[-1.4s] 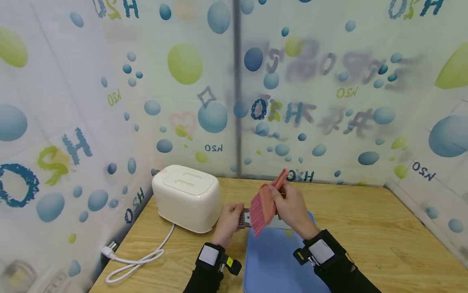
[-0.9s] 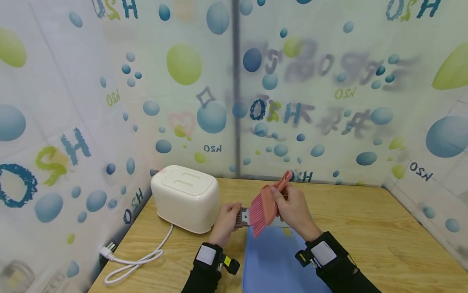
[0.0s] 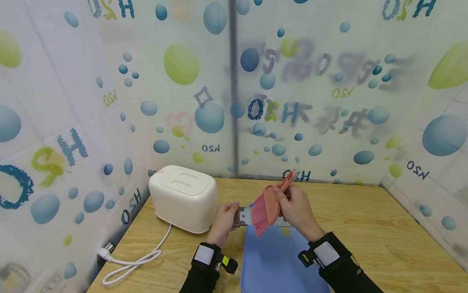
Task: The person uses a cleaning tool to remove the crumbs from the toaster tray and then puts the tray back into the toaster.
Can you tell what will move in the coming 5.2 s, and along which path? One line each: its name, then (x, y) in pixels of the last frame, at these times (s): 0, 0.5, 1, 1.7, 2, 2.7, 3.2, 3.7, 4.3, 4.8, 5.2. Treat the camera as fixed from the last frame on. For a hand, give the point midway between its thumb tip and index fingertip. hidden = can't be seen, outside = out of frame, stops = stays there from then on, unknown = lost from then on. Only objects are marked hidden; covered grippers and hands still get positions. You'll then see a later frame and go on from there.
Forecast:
pink hand brush: (270, 204) (273, 205) (274, 205) (278, 205) (280, 206) (282, 205) (286, 205) (287, 206) (289, 206) (294, 206) (296, 206)
metal crumb tray: (247, 216) (249, 216) (249, 216) (252, 216) (253, 216) (256, 216) (258, 216) stops
right hand: (280, 190) (283, 190) (285, 191) (289, 191) (291, 191) (293, 191) (297, 192) (299, 192) (302, 191) (305, 191) (307, 189)

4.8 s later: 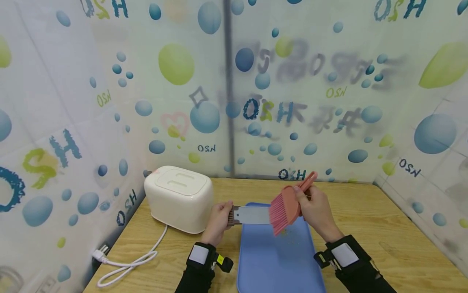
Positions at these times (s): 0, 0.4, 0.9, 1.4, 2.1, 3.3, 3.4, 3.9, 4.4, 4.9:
pink hand brush: (289, 204) (291, 204) (293, 205) (294, 205) (297, 205) (301, 206) (301, 206) (306, 207) (309, 206) (321, 205)
right hand: (300, 189) (302, 188) (304, 188) (306, 188) (310, 188) (313, 190) (313, 190) (318, 190) (321, 190) (332, 193)

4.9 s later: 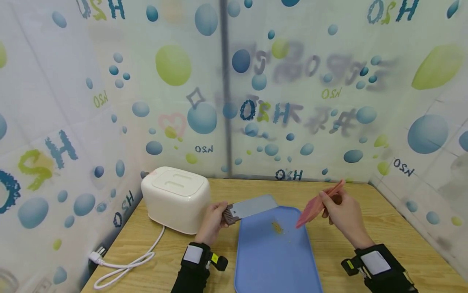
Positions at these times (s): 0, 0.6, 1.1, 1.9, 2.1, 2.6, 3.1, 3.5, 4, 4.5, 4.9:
pink hand brush: (317, 204) (335, 207) (338, 215) (343, 227) (343, 233) (342, 238) (337, 233) (344, 239) stops
metal crumb tray: (251, 208) (249, 205) (249, 205) (249, 203) (248, 204) (249, 204) (249, 204) (252, 203) (256, 199) stops
left hand: (235, 204) (235, 205) (235, 205) (235, 204) (235, 205) (235, 205) (236, 205) (239, 206) (245, 207) (252, 209) (253, 213)
right hand: (328, 192) (349, 201) (352, 209) (362, 234) (363, 247) (361, 256) (351, 242) (295, 222) (266, 217) (268, 211) (271, 211)

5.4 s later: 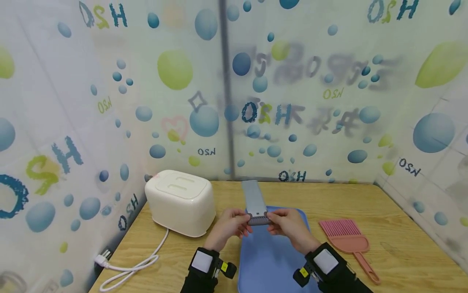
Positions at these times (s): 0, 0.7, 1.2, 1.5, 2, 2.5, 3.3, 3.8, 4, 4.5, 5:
metal crumb tray: (255, 202) (248, 210) (242, 224) (240, 227) (233, 231) (228, 232) (222, 233) (217, 231) (216, 230) (212, 228) (210, 228)
left hand: (257, 217) (212, 198) (203, 188) stops
right hand: (274, 215) (272, 217) (267, 224) (264, 227) (258, 227) (250, 229) (243, 229) (234, 226) (230, 223) (222, 218) (221, 215)

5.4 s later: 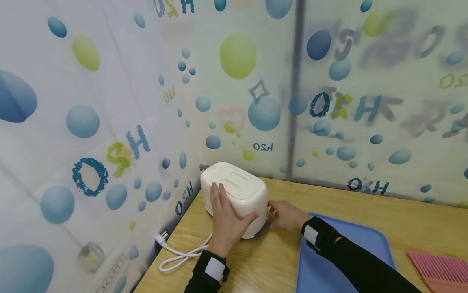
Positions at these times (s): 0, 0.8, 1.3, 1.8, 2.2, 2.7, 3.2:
left hand: (245, 199) (243, 224) (241, 227) (246, 234) stops

